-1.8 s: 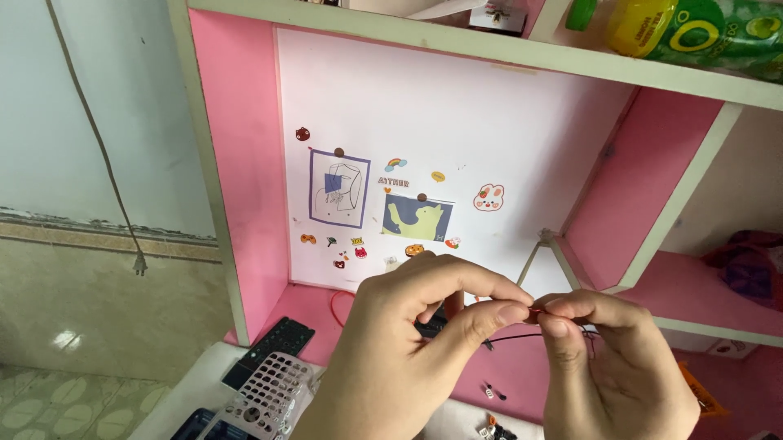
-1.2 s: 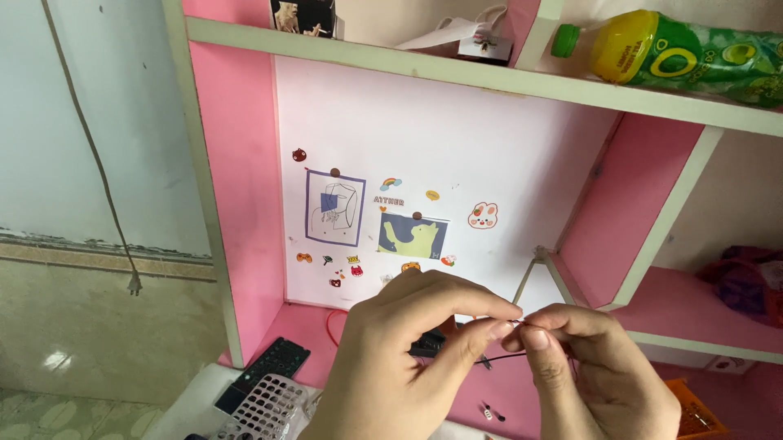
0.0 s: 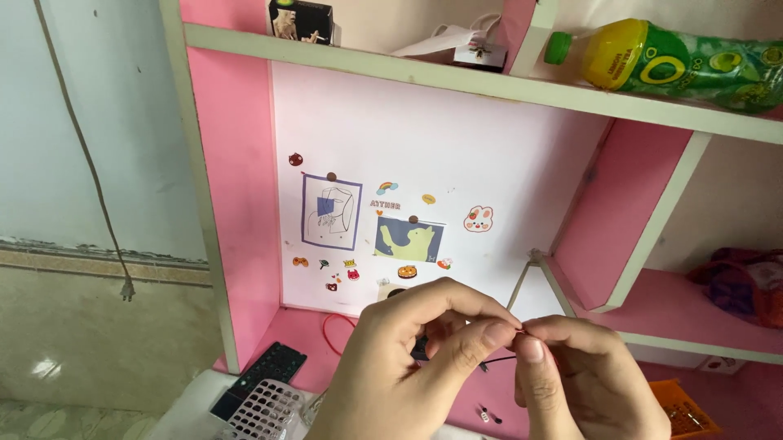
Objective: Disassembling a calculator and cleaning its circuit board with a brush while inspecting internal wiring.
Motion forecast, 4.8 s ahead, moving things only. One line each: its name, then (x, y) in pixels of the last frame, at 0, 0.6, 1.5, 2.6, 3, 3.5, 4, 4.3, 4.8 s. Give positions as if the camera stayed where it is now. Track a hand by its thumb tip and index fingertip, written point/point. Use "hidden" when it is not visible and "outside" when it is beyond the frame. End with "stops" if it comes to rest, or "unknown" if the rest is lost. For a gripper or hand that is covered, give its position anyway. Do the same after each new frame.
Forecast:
thin red and black twisted wires: (520, 331) (522, 339) hidden (511, 326) (517, 337) (515, 336) (501, 329) (510, 335) hidden
left hand: (506, 324)/(511, 333) (510, 331)/(519, 335) (520, 340)/(537, 340) (494, 321)/(506, 325) (493, 326)/(514, 325) (498, 332)/(499, 340) (477, 321)/(483, 335) (490, 326)/(494, 334) (507, 329)/(510, 335)
right hand: (525, 339)/(524, 334) (528, 350)/(516, 346) (533, 351)/(515, 369) (517, 336)/(521, 333) (532, 347)/(517, 364) (534, 337)/(515, 351) (517, 326)/(515, 334) (524, 340)/(516, 353) (516, 358)/(505, 354)

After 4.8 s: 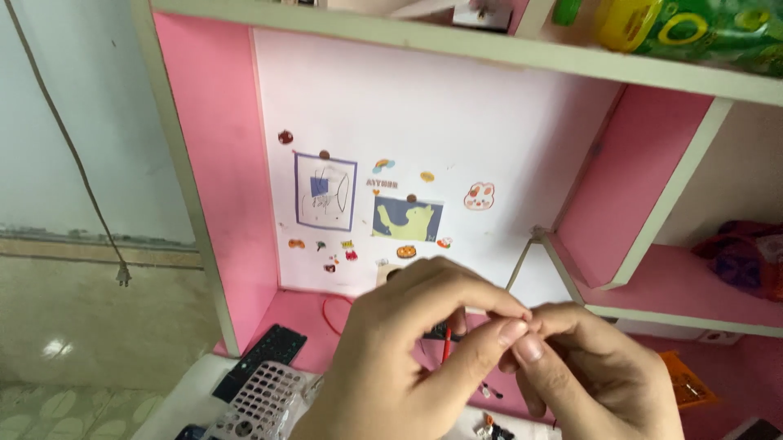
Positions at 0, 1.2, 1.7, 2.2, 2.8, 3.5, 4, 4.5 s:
green circuit board: hidden outside outside outside (434, 422) (434, 409) (460, 433) outside
left hand: (514, 319)/(518, 326) outside outside outside (432, 425)/(447, 403) (433, 427)/(440, 394) (438, 435)/(436, 425) outside
right hand: (521, 344)/(509, 339) outside outside outside outside/(492, 434) (466, 434)/(470, 432) (500, 432)/(503, 424) outside

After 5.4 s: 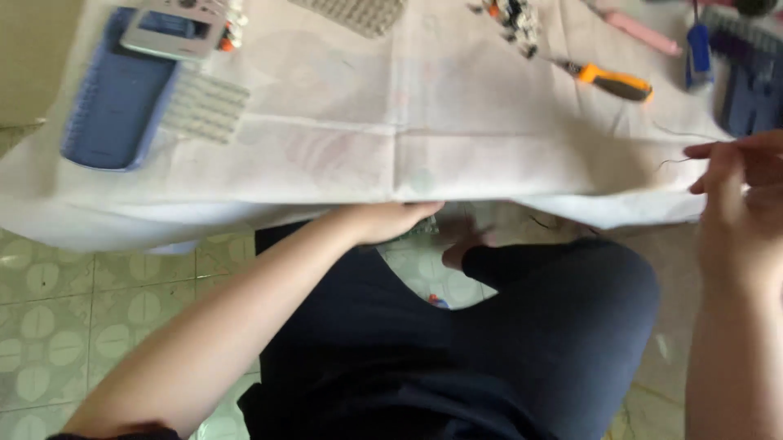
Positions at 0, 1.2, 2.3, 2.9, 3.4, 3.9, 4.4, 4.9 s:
thin red and black twisted wires: (716, 147) outside outside outside outside outside outside outside
green circuit board: (423, 225) outside outside outside outside outside outside outside
left hand: (444, 202)/(435, 197) outside outside outside outside outside outside outside
right hand: (727, 157)/(730, 155) outside outside outside outside outside outside outside

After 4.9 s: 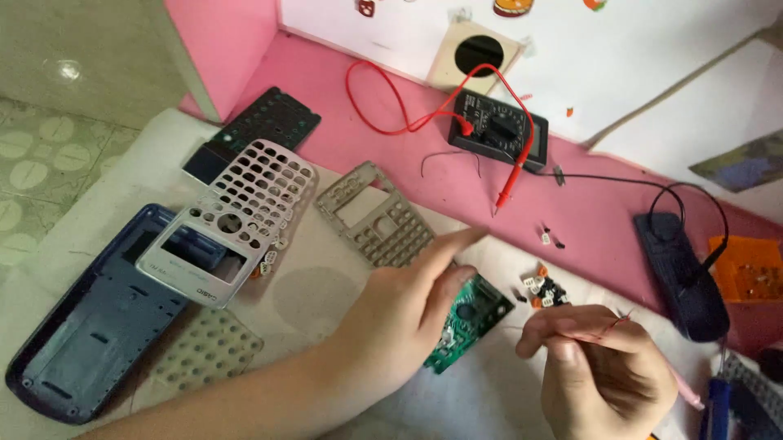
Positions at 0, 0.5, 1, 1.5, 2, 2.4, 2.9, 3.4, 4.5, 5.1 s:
thin red and black twisted wires: (587, 336) (636, 324) (623, 354) (620, 343) (574, 350) (557, 355) (559, 374) (561, 381) (507, 363) (488, 339)
green circuit board: (465, 320) (471, 311) (482, 298) (488, 298) (491, 309) (492, 311) (491, 308) (497, 313) (511, 297) (498, 280)
left hand: (460, 273)/(477, 226) (456, 260)/(475, 243) (466, 266)/(481, 289) (474, 273)/(446, 300) (481, 297)/(499, 255) (481, 297)/(499, 246) (479, 297)/(502, 248) (482, 314)/(508, 258) (486, 293)/(512, 252) (476, 278)/(495, 233)
right hand: (559, 337)/(562, 328) (628, 319)/(607, 292) (599, 311)/(587, 312) (554, 303)/(566, 290) (525, 305)/(540, 298) (520, 313)/(524, 307) (520, 307)/(524, 310) (521, 309)/(526, 313) (550, 298)/(543, 287) (544, 299)/(522, 290)

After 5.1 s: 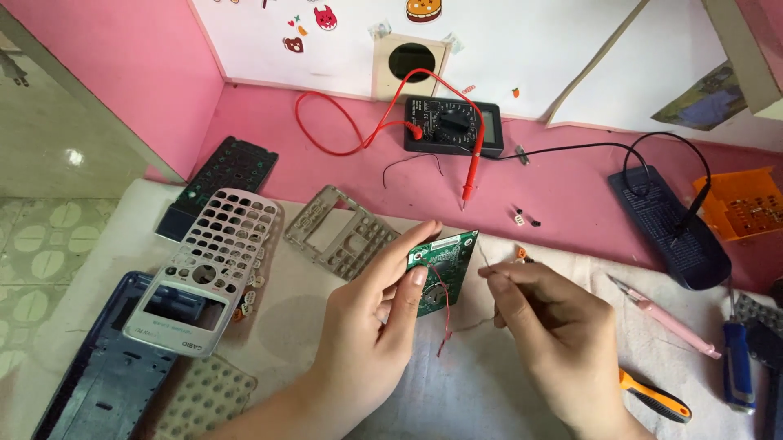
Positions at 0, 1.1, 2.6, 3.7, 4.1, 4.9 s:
thin red and black twisted wires: (449, 332) (451, 338) (470, 273) (467, 312) (500, 306) (490, 356)
green circuit board: (442, 274) (451, 283) (441, 315) (443, 330) (431, 346) (451, 355)
left hand: (419, 276)/(431, 229) (427, 283)/(445, 235) (419, 286)/(431, 239) (441, 289)/(454, 229) (434, 275)/(452, 243) (450, 303)/(478, 277)
right hand: (502, 282)/(482, 278) (494, 290)/(488, 300) (503, 278)/(491, 267) (509, 257)/(493, 267) (521, 245)/(509, 259) (529, 248)/(518, 261)

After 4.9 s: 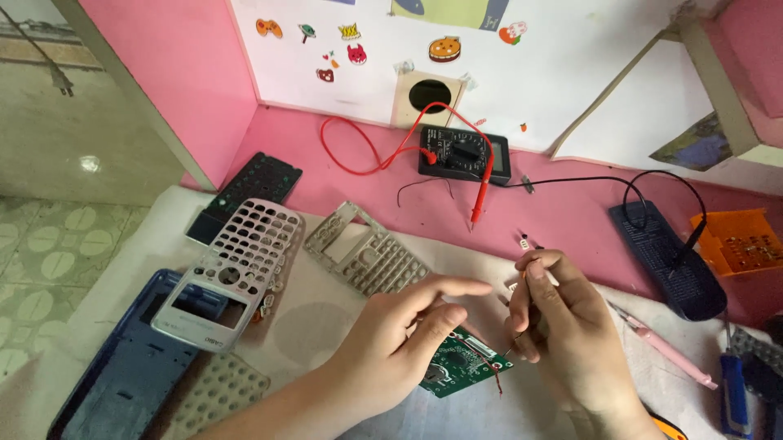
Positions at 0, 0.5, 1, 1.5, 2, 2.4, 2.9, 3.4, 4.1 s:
thin red and black twisted wires: (494, 367) (494, 364) (483, 288) (498, 301) (515, 316) (545, 284) (540, 334) (533, 293) (513, 313)
green circuit board: (460, 361) (460, 364) (438, 347) (434, 348) (439, 328) (436, 310) (393, 300) (382, 295) (394, 312)
left hand: (461, 313)/(486, 292) (469, 323)/(495, 283) (443, 282)/(440, 249) (443, 289)/(388, 202) (447, 310)/(359, 203) (438, 283)/(395, 215) (421, 276)/(462, 261) (413, 279)/(467, 241) (419, 272)/(468, 234)
right hand: (532, 270)/(522, 282) (529, 278)/(511, 283) (453, 347)/(468, 293) (465, 329)/(464, 317) (489, 316)/(490, 309) (583, 285)/(582, 287) (567, 291)/(567, 302) (549, 296)/(548, 299) (517, 314)/(520, 317)

